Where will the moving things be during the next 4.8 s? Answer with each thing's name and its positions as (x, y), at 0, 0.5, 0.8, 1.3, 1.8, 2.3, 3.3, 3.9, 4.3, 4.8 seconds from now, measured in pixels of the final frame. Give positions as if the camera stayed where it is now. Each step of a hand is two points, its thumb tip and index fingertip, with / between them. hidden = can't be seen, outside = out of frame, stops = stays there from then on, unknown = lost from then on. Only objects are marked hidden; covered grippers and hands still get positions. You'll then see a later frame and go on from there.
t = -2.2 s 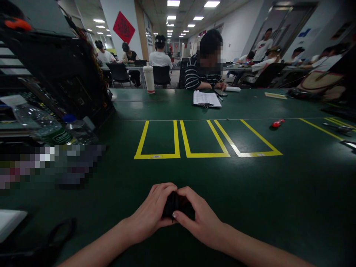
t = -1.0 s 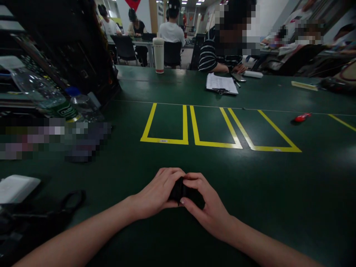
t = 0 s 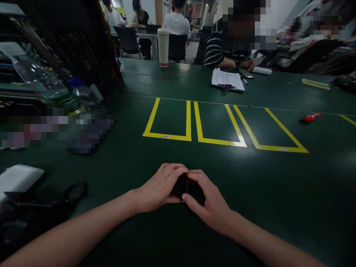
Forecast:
right hand: (187, 195)/(183, 179) (186, 195)/(183, 179) (187, 193)/(185, 183) (188, 193)/(185, 186) (187, 195)/(184, 184) (187, 193)/(184, 180) (187, 192)/(186, 177) (188, 192)/(186, 178) (188, 196)/(185, 187) (187, 195)/(186, 181)

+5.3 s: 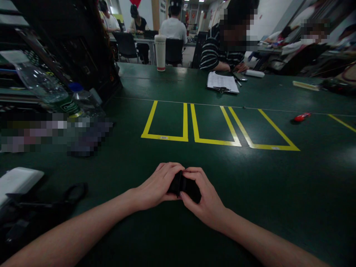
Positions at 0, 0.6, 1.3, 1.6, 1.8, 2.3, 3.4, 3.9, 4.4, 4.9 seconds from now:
small black cylindrical part: (179, 183) (180, 182) (178, 184) (177, 189) (177, 190) (173, 196) (177, 180) stops
left hand: (178, 197)/(186, 172) (180, 197)/(186, 170) (182, 199)/(187, 173) (182, 204)/(188, 177) (182, 207)/(188, 177) (177, 218)/(188, 174) (180, 190)/(184, 167) stops
right hand: (185, 194)/(182, 177) (189, 186)/(190, 175) (183, 188)/(179, 175) (181, 188)/(178, 178) (178, 191)/(178, 181) (177, 193)/(178, 182) (181, 188)/(181, 177) (184, 182)/(181, 175) (182, 187)/(180, 173) (182, 188)/(181, 178)

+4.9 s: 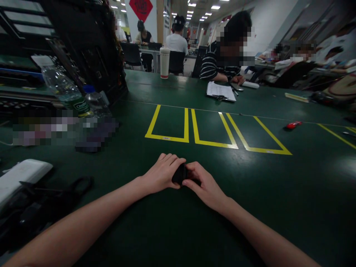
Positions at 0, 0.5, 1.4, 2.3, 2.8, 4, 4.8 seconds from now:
right hand: (184, 182)/(182, 172) (184, 178)/(183, 172) (186, 178)/(184, 170) (185, 180)/(183, 171) (185, 179)/(184, 170) (187, 175)/(185, 168) (185, 179)/(183, 168)

